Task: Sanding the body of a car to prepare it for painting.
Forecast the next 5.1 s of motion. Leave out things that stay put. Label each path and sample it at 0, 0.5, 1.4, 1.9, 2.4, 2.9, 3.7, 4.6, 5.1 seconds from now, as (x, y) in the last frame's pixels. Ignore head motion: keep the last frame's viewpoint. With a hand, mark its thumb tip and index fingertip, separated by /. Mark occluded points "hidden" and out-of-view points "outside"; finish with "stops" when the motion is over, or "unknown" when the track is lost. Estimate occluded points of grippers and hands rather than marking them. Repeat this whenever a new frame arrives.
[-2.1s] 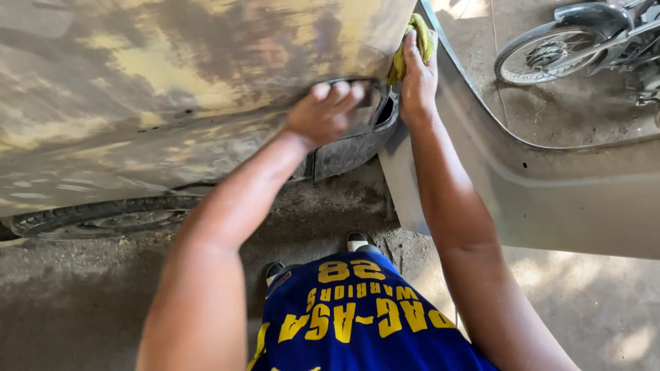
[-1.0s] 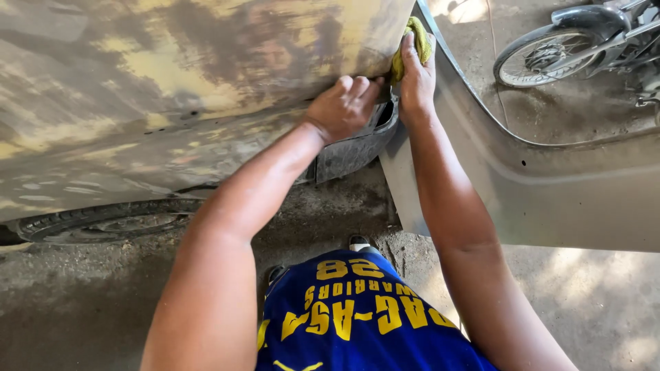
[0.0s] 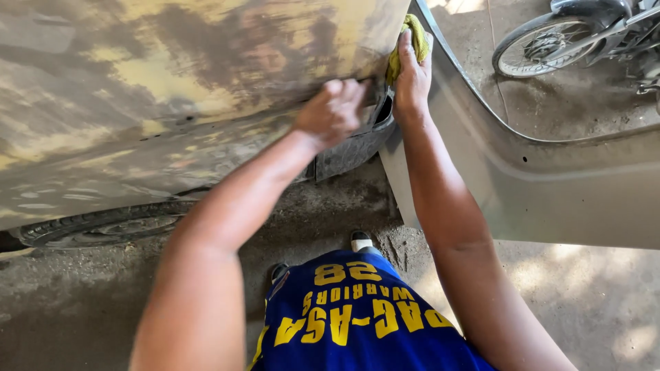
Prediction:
yellow cloth: (411, 42) (414, 45) (416, 41) (407, 43) (419, 47) (266, 115) (416, 50) (413, 52) (408, 51)
folded dark sandpaper: (359, 93) (332, 104) (311, 104) (319, 89) (322, 84) (209, 112) (282, 111) (334, 118) (302, 97)
left hand: (351, 101)/(345, 94) (329, 105)/(323, 98) (317, 103)/(312, 95) (330, 96)/(313, 99) (327, 88)/(319, 84) (215, 119)/(221, 102) (290, 106)/(290, 96) (330, 119)/(332, 120) (298, 94)/(293, 98)
right hand: (411, 37)/(409, 24) (415, 37)/(413, 24) (413, 33)/(410, 24) (403, 36)/(401, 34) (407, 44)/(411, 38) (287, 110)/(281, 101) (411, 42)/(410, 38) (406, 41)/(405, 41) (400, 40)/(399, 41)

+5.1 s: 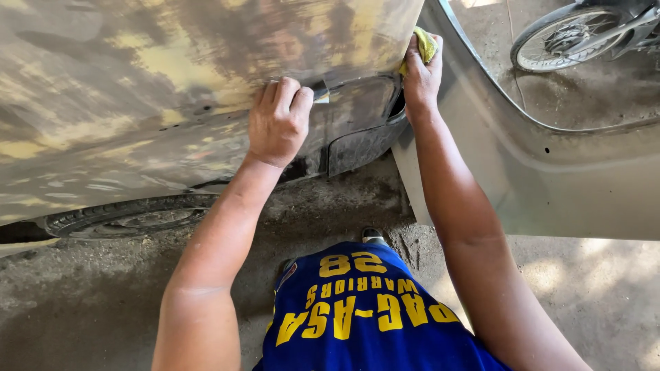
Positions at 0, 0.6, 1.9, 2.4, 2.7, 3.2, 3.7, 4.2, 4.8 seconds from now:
yellow cloth: (422, 47) (411, 47) (408, 49) (413, 54) (416, 60) (410, 64) (404, 68) stops
folded dark sandpaper: (313, 93) (336, 82) (373, 74) (385, 75) (315, 91) (318, 88) (309, 98) (301, 96) (338, 88)
left hand: (310, 90)/(304, 94) (326, 81)/(320, 90) (356, 68)/(345, 80) (364, 68)/(358, 82) (308, 82)/(303, 98) (320, 76)/(307, 92) (314, 86)/(302, 102) (302, 84)/(294, 102) (342, 84)/(323, 95)
right hand: (414, 36)/(412, 37) (403, 39)/(402, 38) (400, 42)/(400, 42) (403, 48)/(404, 48) (402, 57)/(416, 49) (401, 59)/(413, 51) (398, 61)/(408, 55) (400, 63)/(410, 57) (403, 67)/(410, 60)

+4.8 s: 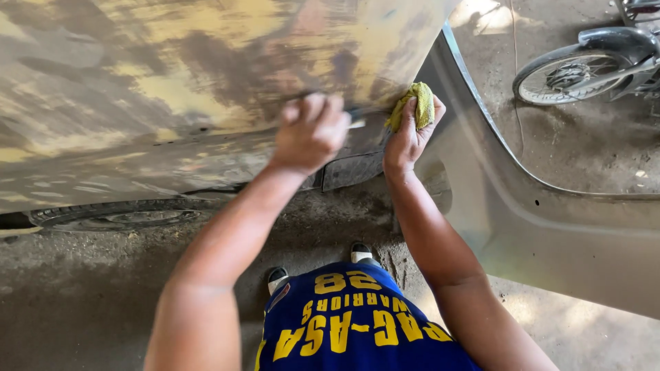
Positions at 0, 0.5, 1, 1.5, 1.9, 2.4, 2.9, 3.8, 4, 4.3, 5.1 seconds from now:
yellow cloth: (415, 106) (416, 108) (378, 106) (386, 113) (396, 138) (387, 142) (390, 124) (426, 92) (419, 86) (424, 82) (414, 83)
folded dark sandpaper: (350, 117) (352, 116) (237, 130) (230, 139) (381, 110) (390, 103) (230, 125) (223, 122) (291, 114) (250, 114) (304, 108)
left hand: (354, 114)/(335, 123) (343, 107)/(333, 123) (230, 127)/(222, 146) (223, 129)/(212, 152) (367, 100)/(355, 111) (375, 92)/(363, 104) (216, 117)/(210, 133) (222, 111)/(209, 122) (281, 101)/(269, 112) (247, 104)/(239, 118) (296, 101)/(281, 109)
right hand: (415, 101)/(422, 94) (416, 102)/(423, 95) (363, 108)/(379, 103) (371, 108)/(383, 114) (397, 126)/(404, 131) (387, 129)/(394, 134) (387, 123)/(402, 116) (401, 88)/(436, 79) (388, 84)/(423, 59) (389, 79)/(415, 69) (385, 77)/(409, 70)

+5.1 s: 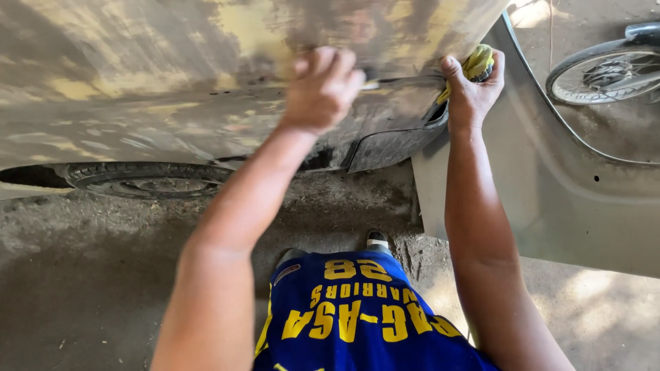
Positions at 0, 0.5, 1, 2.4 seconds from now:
yellow cloth: (474, 65) (472, 66) (450, 67) (339, 154)
folded dark sandpaper: (363, 79) (293, 124) (316, 98) (328, 130)
left hand: (357, 72)/(340, 79) (292, 118)/(286, 126) (320, 97)/(309, 105) (330, 136)/(331, 138)
right hand: (447, 57)/(470, 53) (444, 55)/(468, 53) (422, 62)/(444, 58) (338, 138)/(335, 131)

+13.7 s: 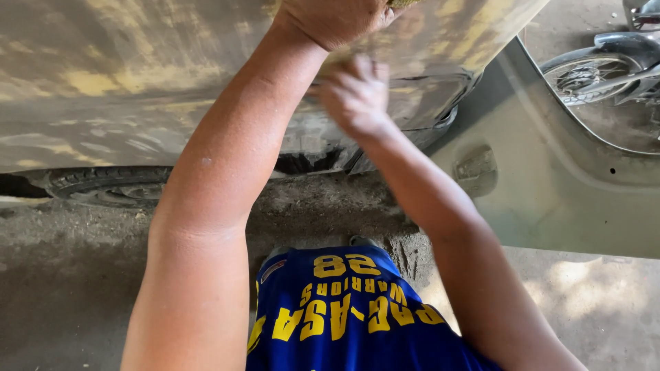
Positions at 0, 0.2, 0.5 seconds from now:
folded dark sandpaper: (322, 91) (316, 97) (395, 130)
right hand: (316, 83)/(326, 80) (316, 97)/(322, 91) (380, 129)/(404, 132)

